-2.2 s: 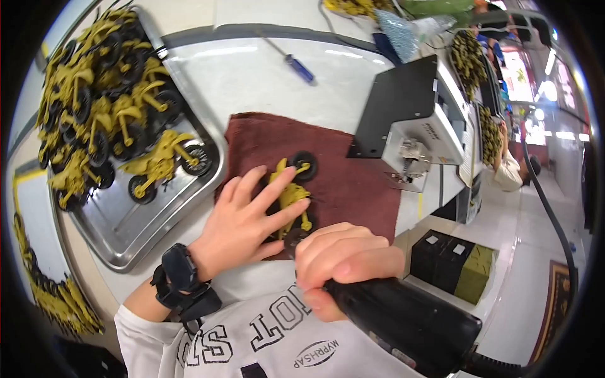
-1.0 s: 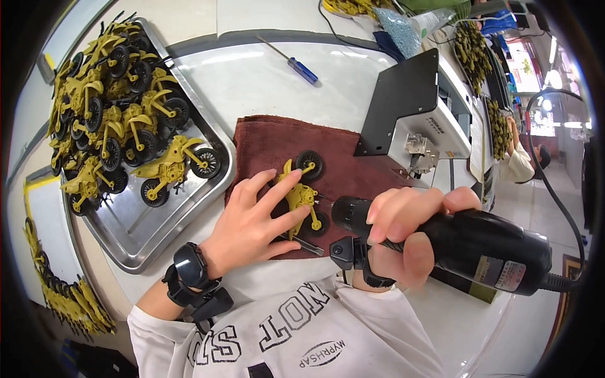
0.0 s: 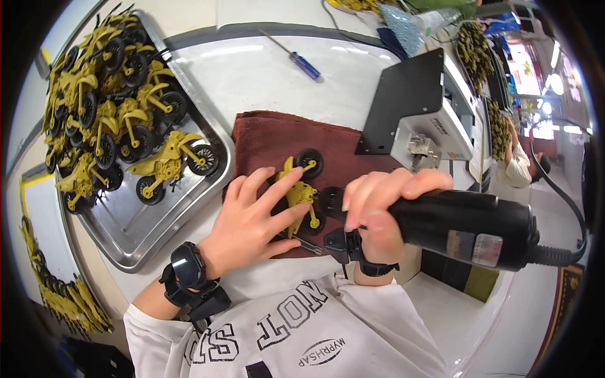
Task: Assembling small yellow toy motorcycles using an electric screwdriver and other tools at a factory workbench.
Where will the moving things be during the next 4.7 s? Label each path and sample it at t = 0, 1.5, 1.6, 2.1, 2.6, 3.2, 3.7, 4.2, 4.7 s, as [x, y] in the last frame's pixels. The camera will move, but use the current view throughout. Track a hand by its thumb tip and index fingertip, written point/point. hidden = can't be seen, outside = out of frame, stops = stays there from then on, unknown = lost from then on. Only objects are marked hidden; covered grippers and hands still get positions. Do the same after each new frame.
black electric screwdriver: [435, 220] [423, 197] [427, 213] [520, 212] [495, 226] [445, 151] [443, 152] [455, 229] [421, 221]
yellow toy motorcycle: [301, 194] [299, 194] [301, 194] [296, 197] [299, 196] [300, 196] [299, 195] [298, 188] [77, 221]
left hand: [289, 242]/[304, 211] [290, 242]/[302, 209] [293, 243]/[304, 212] [289, 244]/[303, 210] [289, 243]/[304, 212] [292, 244]/[304, 211] [289, 241]/[304, 212] [296, 208]/[280, 157] [84, 258]/[48, 240]
right hand: [371, 214]/[416, 178] [316, 180]/[361, 137] [313, 193]/[360, 152] [532, 197]/[545, 172] [486, 215]/[514, 178] [379, 132]/[412, 91] [369, 143]/[411, 108] [452, 219]/[468, 196] [454, 203]/[435, 207]

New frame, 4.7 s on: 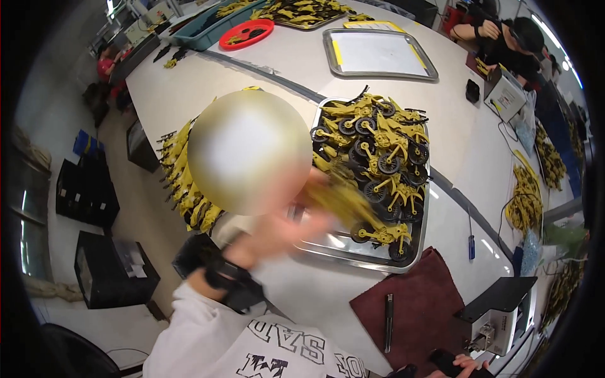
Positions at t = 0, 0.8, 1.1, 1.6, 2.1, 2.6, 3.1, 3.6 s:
black electric screwdriver: [456, 367] [466, 363] [470, 362] [467, 371] [467, 374] outside [512, 371] [513, 369]
yellow toy motorcycle: [340, 198] [214, 117] [205, 115] [218, 118] stops
yellow toy motorcycle: [328, 173] [328, 173] [328, 173] [322, 176] [418, 293] [409, 303] [409, 308] [410, 310]
left hand: [328, 217]/[325, 180] [219, 126]/[211, 99] [208, 127]/[199, 97] [303, 182]/[323, 159] [406, 295]/[406, 283] [384, 325]/[425, 296] [380, 329]/[421, 297] [382, 332]/[418, 298]
right hand: [480, 365]/[468, 363] [481, 354]/[471, 355] [478, 349]/[491, 345] [467, 357]/[485, 352] [464, 357]/[484, 354] outside unknown

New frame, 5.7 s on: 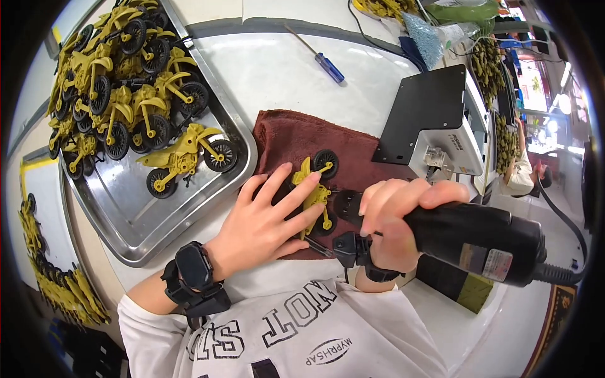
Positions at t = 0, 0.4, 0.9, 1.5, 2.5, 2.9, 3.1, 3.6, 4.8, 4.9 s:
black electric screwdriver: [449, 233] [521, 223] [480, 253] [442, 229] [489, 247] [470, 177] [459, 171] [445, 157] [442, 302] [438, 304]
right hand: [389, 222]/[436, 191] [532, 207]/[545, 189] [469, 255]/[503, 213] [340, 212]/[397, 175] [490, 238]/[512, 203] [433, 154]/[462, 106] [423, 154]/[453, 107] [393, 140]/[442, 108] [400, 313]/[464, 278] [387, 311]/[455, 278]

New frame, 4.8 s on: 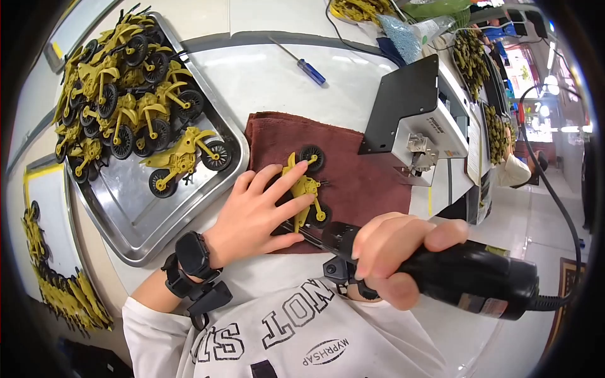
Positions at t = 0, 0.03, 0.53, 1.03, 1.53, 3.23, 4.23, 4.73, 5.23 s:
black electric screwdriver: [435, 267] [431, 269] [408, 260] [503, 228] [487, 206] hidden [445, 197] [448, 199] [452, 209]
yellow toy motorcycle: [304, 190] [305, 190] [308, 190] [302, 191] [302, 191] [146, 191] [37, 225] [33, 234] [30, 231]
left hand: [294, 237]/[310, 200] [294, 237]/[311, 200] [294, 235]/[311, 201] [292, 234]/[309, 201] [292, 234]/[309, 201] [120, 256]/[102, 233] [45, 239]/[34, 232] [41, 248]/[25, 235] [186, 198]/[185, 158]
right hand: [394, 284]/[453, 240] [380, 282]/[443, 238] [326, 255]/[364, 231] [515, 219]/[533, 190] [482, 197]/[496, 169] [524, 242]/[520, 226] [473, 193]/[459, 183] [465, 182]/[453, 192] [464, 202]/[465, 173]

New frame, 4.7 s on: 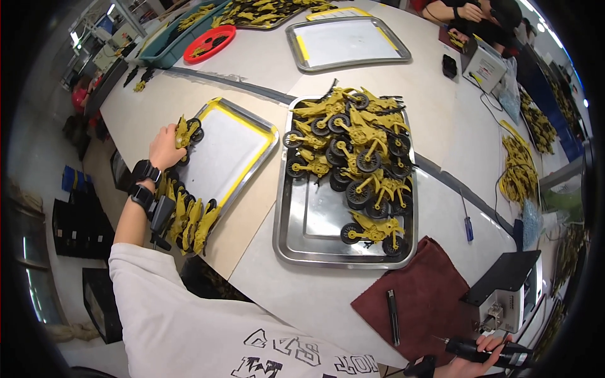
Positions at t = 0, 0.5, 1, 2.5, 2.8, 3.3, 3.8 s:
black electric screwdriver: [487, 352] [485, 358] [479, 373] [521, 351] [491, 371] [475, 362] [467, 359]
yellow toy motorcycle: [378, 230] [382, 230] [381, 252] [423, 286] [417, 301] stops
left hand: [182, 150]/[177, 126] [360, 252]/[384, 232] [380, 271]/[395, 231] [391, 297]/[438, 288] [386, 319]/[430, 295] [393, 328]/[424, 305] [392, 327]/[425, 308]
right hand: [504, 344]/[493, 348] [495, 356]/[507, 338] [485, 373]/[496, 359] [522, 336]/[536, 329] [479, 376]/[512, 359] [454, 361]/[488, 344] [436, 348]/[476, 339]

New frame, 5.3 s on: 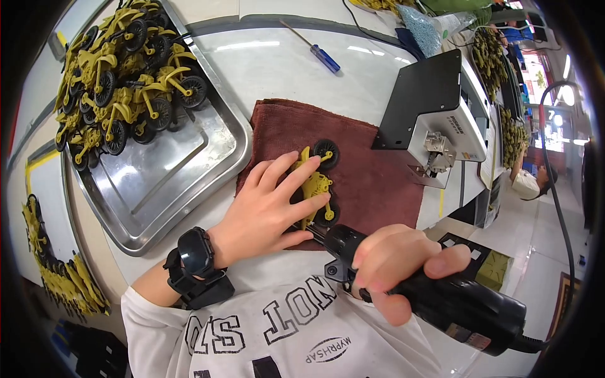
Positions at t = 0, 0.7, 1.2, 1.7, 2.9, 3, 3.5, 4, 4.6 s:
black electric screwdriver: [430, 291] [429, 303] [521, 183] [473, 240] [524, 213] [516, 194] [476, 218] [452, 198] [441, 195]
right hand: [367, 296]/[441, 264] [376, 309]/[414, 286] [517, 157]/[529, 147] [438, 243]/[483, 189] [539, 201]/[551, 184] [517, 168]/[531, 154] [407, 223]/[472, 159] [366, 203]/[436, 136] [341, 194]/[389, 145]

